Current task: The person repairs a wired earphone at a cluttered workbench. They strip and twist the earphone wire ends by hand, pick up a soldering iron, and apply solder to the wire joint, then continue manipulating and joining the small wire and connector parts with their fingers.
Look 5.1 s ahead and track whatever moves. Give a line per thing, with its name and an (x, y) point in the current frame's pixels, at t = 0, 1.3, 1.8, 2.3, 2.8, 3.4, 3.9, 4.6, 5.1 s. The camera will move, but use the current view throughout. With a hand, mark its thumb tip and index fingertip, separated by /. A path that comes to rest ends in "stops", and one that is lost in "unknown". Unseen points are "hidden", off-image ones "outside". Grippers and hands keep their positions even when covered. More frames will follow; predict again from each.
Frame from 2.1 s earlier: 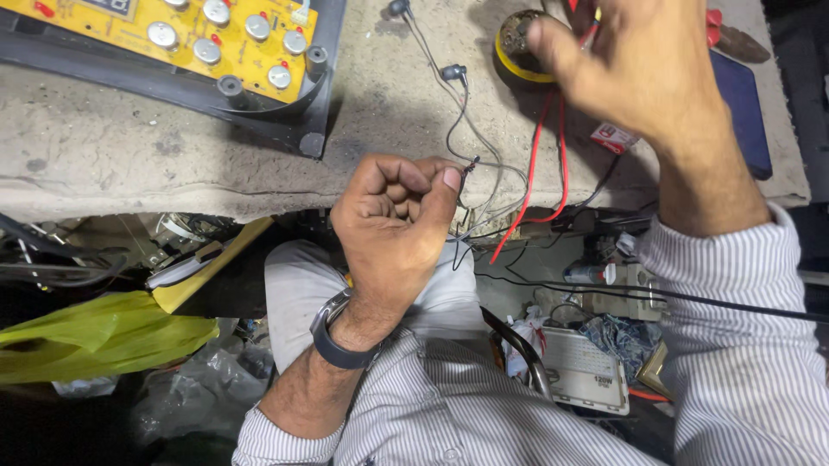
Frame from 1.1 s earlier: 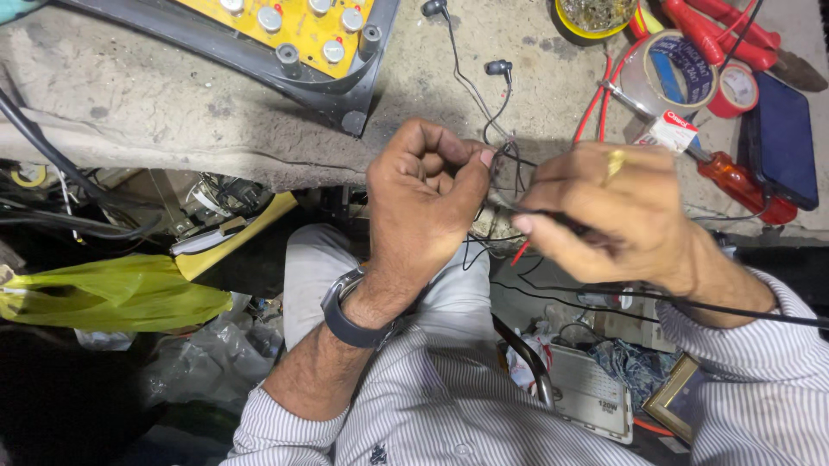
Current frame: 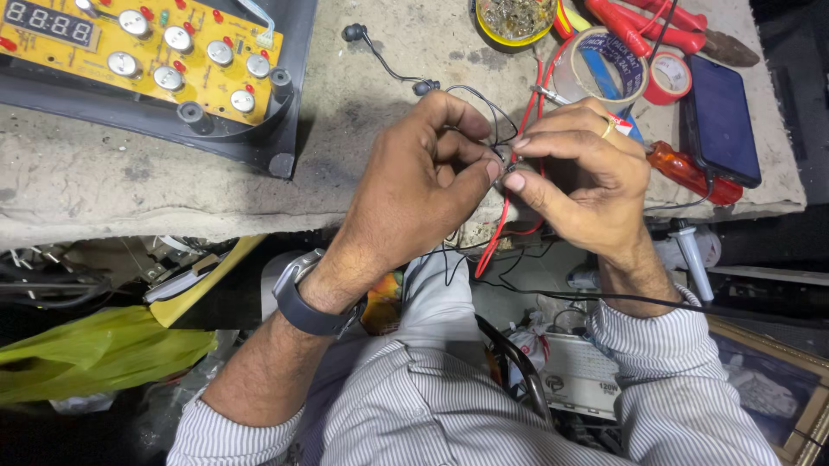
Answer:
black wired earphones: (490, 129) (495, 140) (493, 139) (490, 138) (487, 141) (468, 147) (471, 153) (495, 149) (491, 145)
left hand: (491, 168)/(476, 137) (490, 173)/(479, 117) (485, 177)/(479, 164) (499, 201)/(488, 176) (491, 190)/(486, 185) (499, 207)/(497, 190) (508, 212)/(503, 197) (472, 194)/(503, 171) (491, 184)/(496, 157)
right hand: (506, 176)/(524, 148) (507, 181)/(523, 166) (508, 181)/(523, 169) (511, 175)/(526, 166) (508, 184)/(526, 174) (525, 207)/(568, 169) (538, 195)/(586, 160) (532, 198)/(567, 153) (530, 186)/(558, 145)

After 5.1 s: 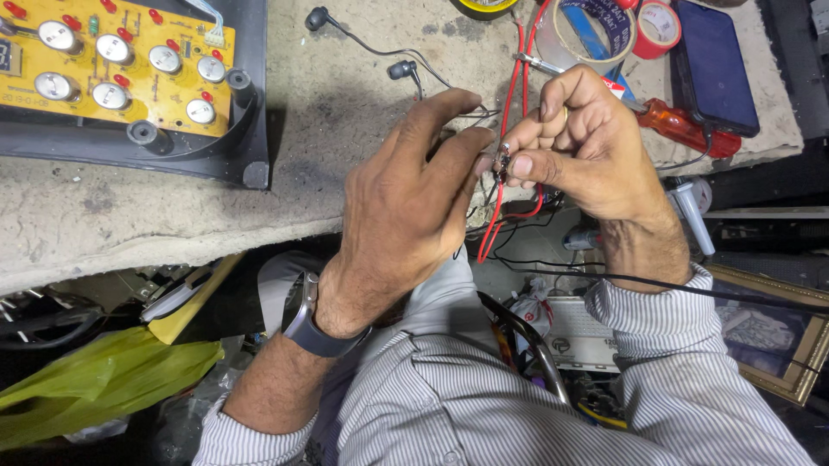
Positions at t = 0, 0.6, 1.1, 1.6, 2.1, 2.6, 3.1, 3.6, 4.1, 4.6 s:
black wired earphones: (479, 122) (481, 124) (485, 128) (489, 130) stops
soldering iron with grey-blue handle: (684, 194) hidden hidden (691, 199) (756, 282) (674, 226) (656, 222) stops
left hand: (485, 165)/(488, 135) (479, 187)/(487, 161) (465, 182)/(482, 173) (480, 182)/(481, 176) (481, 182)/(487, 173) (472, 182)/(484, 178) (479, 189)/(481, 176) (473, 184)/(482, 179) (467, 180)/(485, 175) (475, 185)/(490, 177)
right hand: (523, 160)/(548, 114) (508, 166)/(508, 117) (713, 204)/(687, 216) (736, 183)/(683, 208) (804, 282)/(752, 285) (727, 223)/(684, 230) (708, 208)/(667, 218) (701, 216)/(672, 220) stops

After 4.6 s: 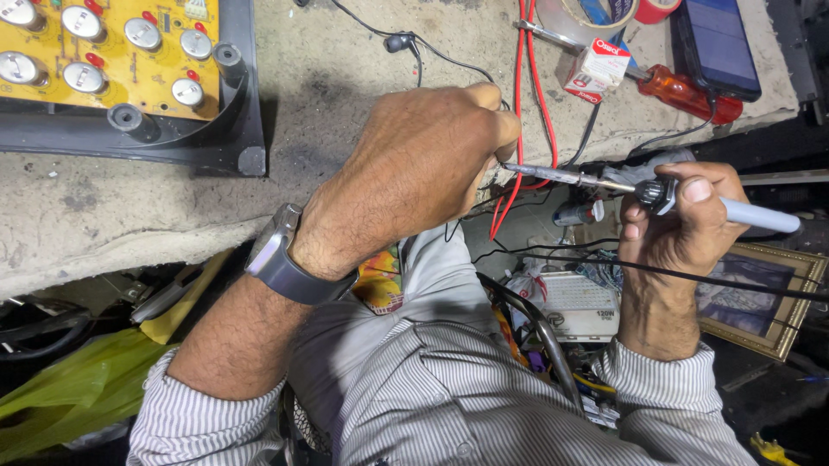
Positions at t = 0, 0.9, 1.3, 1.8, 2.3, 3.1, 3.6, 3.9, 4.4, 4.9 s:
soldering iron with grey-blue handle: (655, 194) (653, 197) (649, 212) (654, 213) (678, 156) (597, 145) (668, 201) (671, 221) (644, 218) (653, 226)
left hand: (480, 161)/(496, 151) (479, 160)/(485, 150) (463, 160)/(494, 147) (460, 162)/(500, 152) (477, 151)/(480, 154) (485, 160)/(486, 153) (484, 156)/(483, 154) (479, 153)/(487, 155) stops
right hand: (703, 181)/(670, 188) (693, 193)/(672, 191) (679, 220)/(667, 198) (687, 223)/(673, 202) (694, 215)/(700, 151) (511, 179)/(612, 151) (678, 230)/(694, 187) (686, 244)/(690, 211) (666, 241)/(660, 208) (675, 250)/(668, 216)

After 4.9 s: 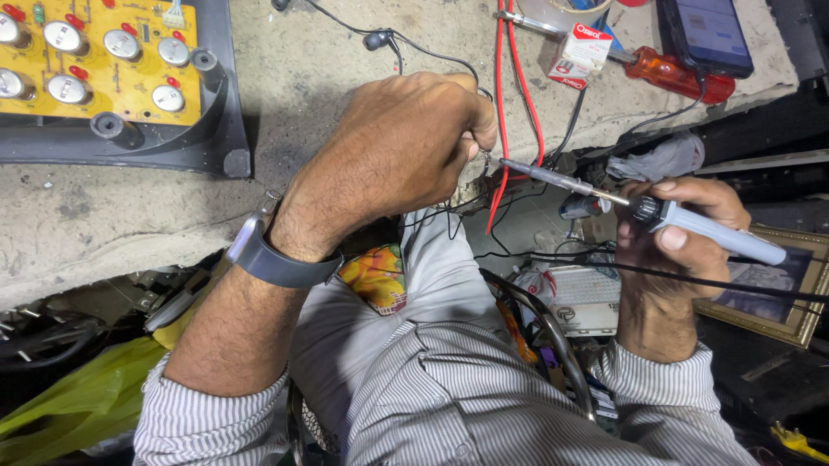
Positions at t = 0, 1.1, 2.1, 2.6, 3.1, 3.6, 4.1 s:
soldering iron with grey-blue handle: (648, 210) (688, 155) (679, 139) stops
left hand: (464, 140)/(476, 142) (465, 152)/(473, 144) (471, 146)/(464, 138) (469, 154)/(481, 123) (458, 166)/(489, 142) (455, 165)/(485, 145) (459, 173)/(481, 142)
right hand: (673, 233)/(665, 199) (707, 146)/(669, 162) (485, 170)/(499, 145) (489, 176)/(504, 154) (484, 179)/(496, 162) (496, 173)/(500, 161) (483, 177)/(495, 160)

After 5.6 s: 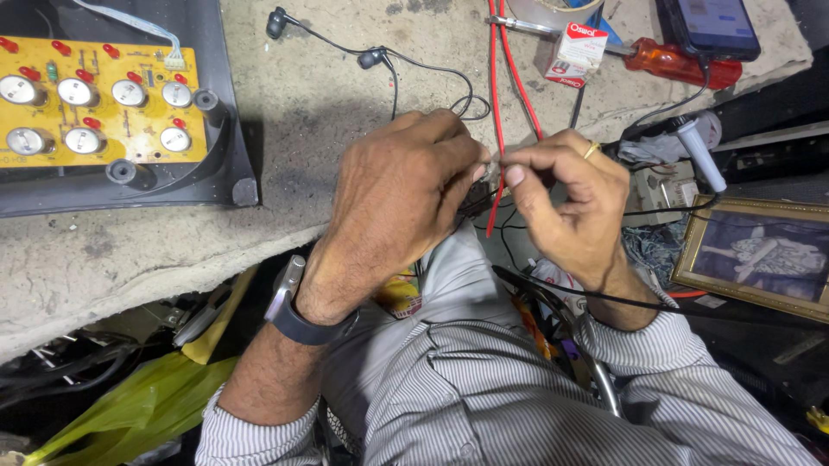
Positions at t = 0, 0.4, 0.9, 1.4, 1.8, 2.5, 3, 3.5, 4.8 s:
black wired earphones: (471, 107) (472, 107) (473, 105) (474, 102) (474, 103) (477, 99) (469, 87) (468, 84) (477, 95)
left hand: (483, 171)/(474, 162) (478, 171)/(477, 152) (482, 166)/(477, 154) (477, 175)/(465, 164) (483, 173)/(470, 159) (488, 173)/(482, 165) (513, 178)/(514, 67) (517, 168)/(529, 76) (507, 164)/(509, 52)
right hand: (509, 171)/(512, 157) (497, 175)/(503, 162) (499, 170)/(513, 165) (504, 163)/(515, 157) (499, 164)/(510, 158) (511, 160)/(521, 153) (527, 155)/(531, 145) (533, 151)/(540, 142) (527, 155)/(540, 139)

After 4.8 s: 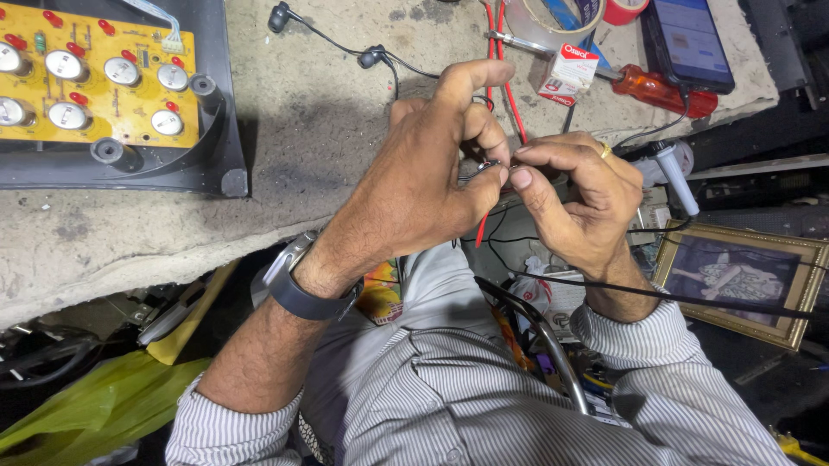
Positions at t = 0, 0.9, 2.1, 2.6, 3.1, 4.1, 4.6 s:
left hand: (497, 175)/(505, 68) (505, 180)/(507, 76) (500, 189)/(512, 92) (492, 186)/(532, 88) (485, 179)/(529, 77) (495, 172)/(508, 84) (504, 170)/(503, 76)
right hand: (516, 168)/(528, 154) (519, 173)/(527, 162) (512, 185)/(522, 173) (510, 187)/(523, 180) (505, 186)/(518, 181) (518, 175)/(528, 169) (520, 167)/(532, 162)

